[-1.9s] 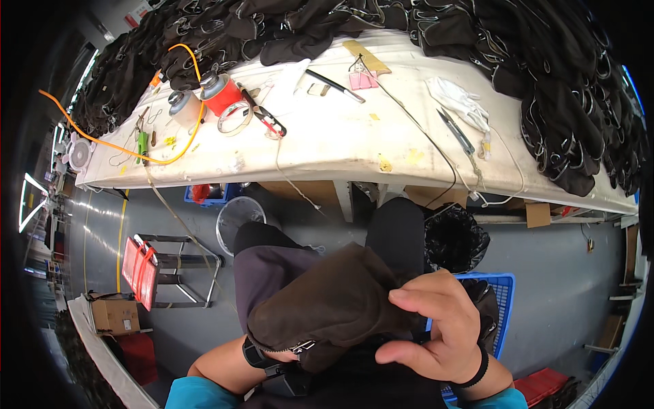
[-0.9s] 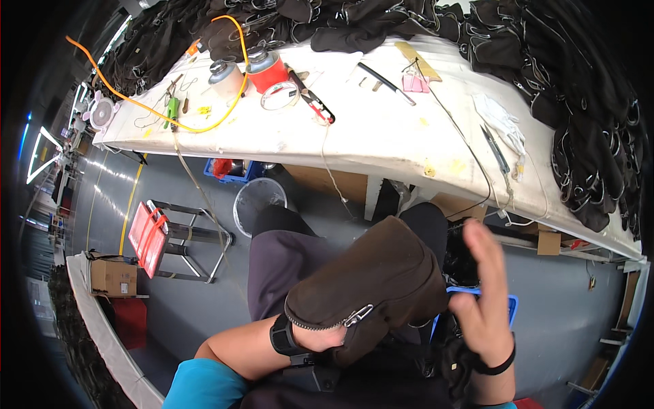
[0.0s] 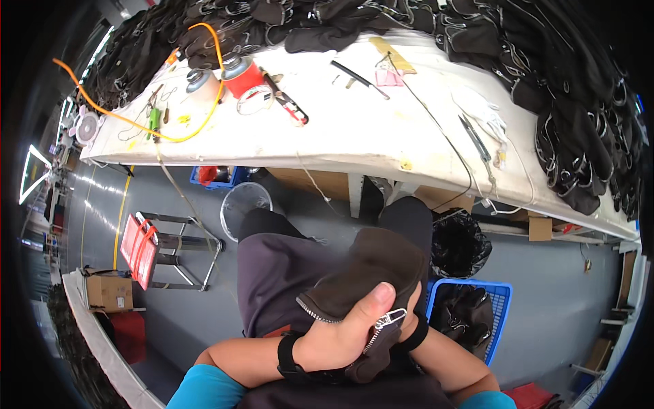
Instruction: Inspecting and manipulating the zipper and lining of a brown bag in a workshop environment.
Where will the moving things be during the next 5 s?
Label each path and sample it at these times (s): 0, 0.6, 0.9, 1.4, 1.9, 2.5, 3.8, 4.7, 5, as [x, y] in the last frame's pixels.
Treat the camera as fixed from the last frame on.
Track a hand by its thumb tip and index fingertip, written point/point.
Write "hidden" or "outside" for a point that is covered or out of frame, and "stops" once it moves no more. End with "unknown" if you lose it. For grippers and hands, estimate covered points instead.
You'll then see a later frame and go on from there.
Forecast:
brown zippered bag: [368, 291] [396, 286] [395, 287] [394, 283] [392, 268] [417, 259] [408, 285] [459, 248] [449, 247]
left hand: [383, 285]/[401, 290] [410, 287]/[429, 274] [416, 296]/[433, 280] [413, 289]/[428, 278] [392, 248]/[420, 277] [385, 304]/[356, 236] [368, 279]/[369, 258] [408, 293]/[430, 267] [408, 311]/[426, 290]
right hand: [375, 268]/[368, 251] [423, 337]/[434, 321] [432, 328]/[437, 326] [446, 323]/[456, 315] [386, 370]/[438, 284] [458, 295]/[473, 251] [415, 328]/[439, 287] [389, 346]/[449, 301] [378, 331]/[380, 321]

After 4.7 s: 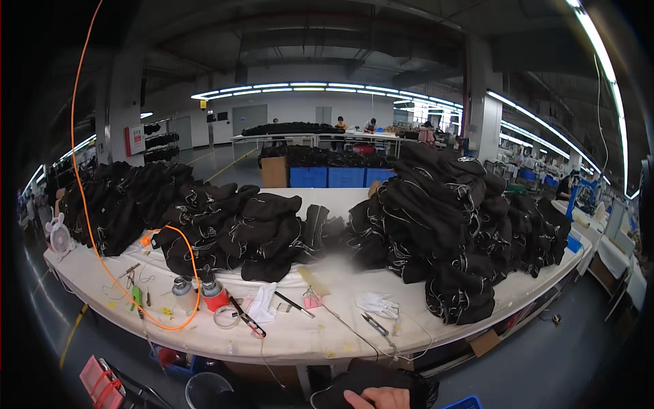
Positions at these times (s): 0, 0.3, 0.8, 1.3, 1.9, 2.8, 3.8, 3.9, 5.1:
brown zippered bag: [366, 381] [364, 385] outside outside outside outside outside outside outside
left hand: outside/[363, 401] outside outside outside outside outside/[348, 407] outside outside/[345, 408] outside/[349, 399]
right hand: outside/[348, 394] outside outside outside outside outside outside outside [413, 319]/[405, 315]

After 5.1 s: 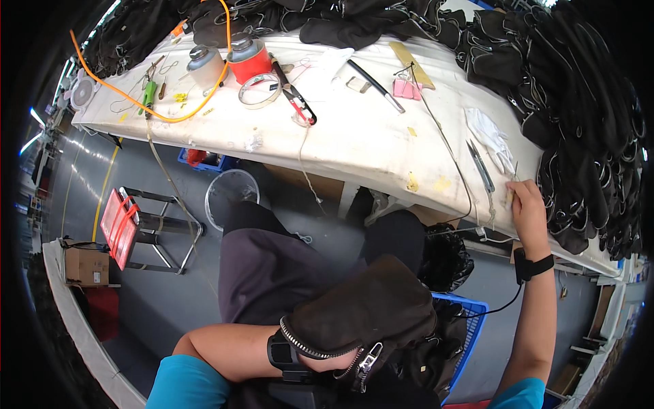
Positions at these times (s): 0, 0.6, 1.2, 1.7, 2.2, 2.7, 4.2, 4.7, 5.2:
brown zippered bag: [363, 315] [366, 315] [372, 315] [372, 317] [370, 313] [373, 314] [372, 317] [356, 336] [360, 316]
clear-handled awl on a string: [510, 192] [558, 221] [428, 389] [428, 387] [434, 375] [431, 378] [448, 352] [445, 347] [438, 324]
left hand: [387, 334]/[413, 293] [363, 285]/[398, 279] [392, 331]/[425, 313] [396, 333]/[432, 312] [403, 317]/[429, 304] [415, 323]/[435, 312] [391, 321]/[397, 314] [358, 378]/[388, 339] [386, 352]/[385, 309]
right hand: [517, 198]/[513, 187] [553, 207]/[550, 200] [398, 383]/[409, 372] [398, 376]/[408, 366] [394, 375]/[402, 363] [409, 345]/[420, 342] [422, 335]/[432, 328] [398, 342]/[421, 329] [396, 307]/[416, 296]

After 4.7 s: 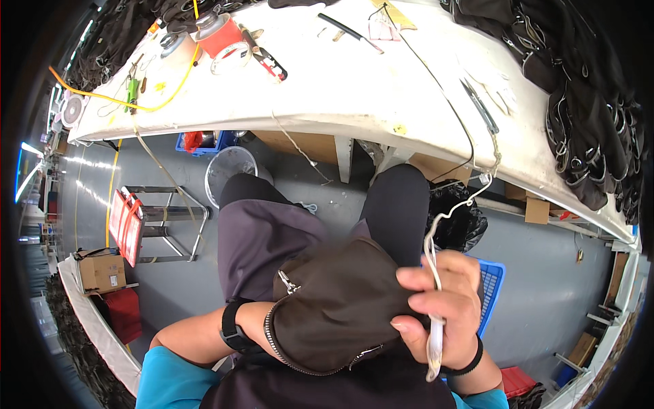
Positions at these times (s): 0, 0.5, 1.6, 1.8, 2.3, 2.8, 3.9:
brown zippered bag: [342, 307] [344, 283] [366, 270] [364, 272] [371, 272] [364, 272] [368, 268]
clear-handled awl on a string: [435, 325] [430, 291] [410, 342] [406, 343] [477, 313] [499, 103] [499, 103]
black thread snips: [479, 106] [479, 106] [479, 106] [479, 106] [479, 106] [479, 106] [427, 303]
left hand: [353, 355]/[384, 309] [378, 325]/[376, 274] [409, 305]/[405, 262] [410, 302]/[405, 267] [400, 286]/[409, 270] [385, 276]/[399, 266] [392, 283]/[398, 272]
right hand: [390, 313]/[414, 297] [386, 271]/[406, 256] [410, 317]/[423, 319] [408, 321]/[419, 322] [462, 301]/[489, 289] [536, 121]/[524, 96] [424, 316]/[436, 288]

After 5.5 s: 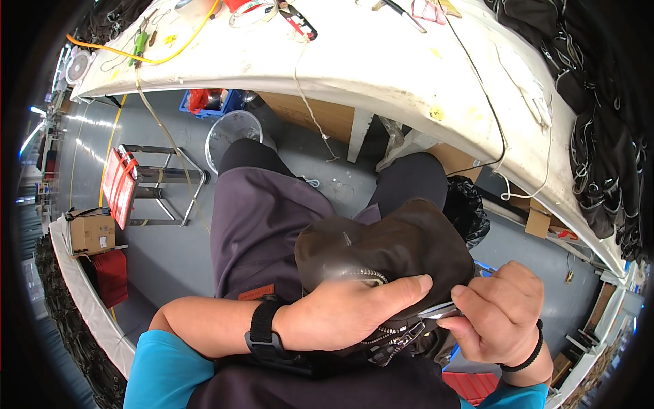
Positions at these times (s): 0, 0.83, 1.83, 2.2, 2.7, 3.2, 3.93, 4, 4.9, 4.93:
brown zippered bag: [386, 264] [384, 265] [382, 261] [384, 261] [380, 260] [380, 259] [385, 257] [388, 252] [388, 237] [389, 235]
clear-handled awl on a string: [542, 108] [542, 108] [542, 108] [542, 108] [542, 108] [542, 108] hidden hidden [527, 202] [527, 203]
black thread snips: [446, 310] [458, 321] [432, 309] [434, 309] [429, 306] [428, 300] [498, 102] [487, 85] stops
left hand: [424, 276]/[423, 296] [416, 280]/[417, 288] [405, 287]/[415, 266] [407, 287]/[416, 268] [404, 291]/[415, 282] [408, 272]/[411, 290] [378, 253]/[397, 248] [385, 242]/[411, 245] [377, 245]/[398, 242] [376, 243]/[397, 240]
right hand: [439, 318]/[458, 295] [426, 333]/[448, 297] [421, 320]/[447, 297] [421, 318]/[446, 297] [415, 315]/[439, 293] [417, 309]/[438, 288] [503, 120]/[507, 108] [496, 90]/[501, 69] [524, 224]/[538, 194] [530, 215]/[541, 187]

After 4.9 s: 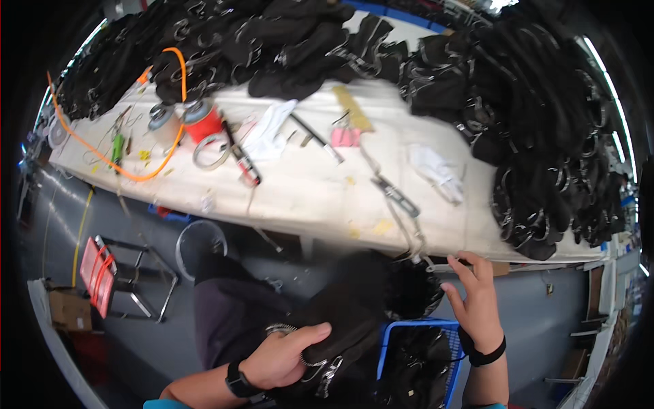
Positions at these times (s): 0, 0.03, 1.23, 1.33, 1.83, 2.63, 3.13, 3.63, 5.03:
brown zippered bag: [332, 322] [333, 321] [328, 328] [328, 329] [329, 332] [327, 331] [321, 329] [313, 330] [360, 361]
clear-handled awl on a string: [449, 267] [449, 268] [396, 396] [394, 396] [388, 402] [413, 372] [490, 290] [463, 211] [463, 211]
left hand: [323, 329]/[342, 324] [323, 328]/[342, 323] [337, 334]/[348, 323] [338, 336]/[347, 319] [337, 344]/[348, 315] [337, 343]/[342, 316] [327, 331]/[340, 316] [316, 343]/[326, 315] [310, 405]/[305, 357]
right hand: [448, 285]/[454, 260] [453, 277]/[457, 253] [368, 386]/[379, 378] [362, 384]/[372, 379] [357, 383]/[367, 380] [363, 369]/[362, 358] [467, 275]/[468, 273] [488, 201]/[484, 185] [415, 342]/[390, 332]

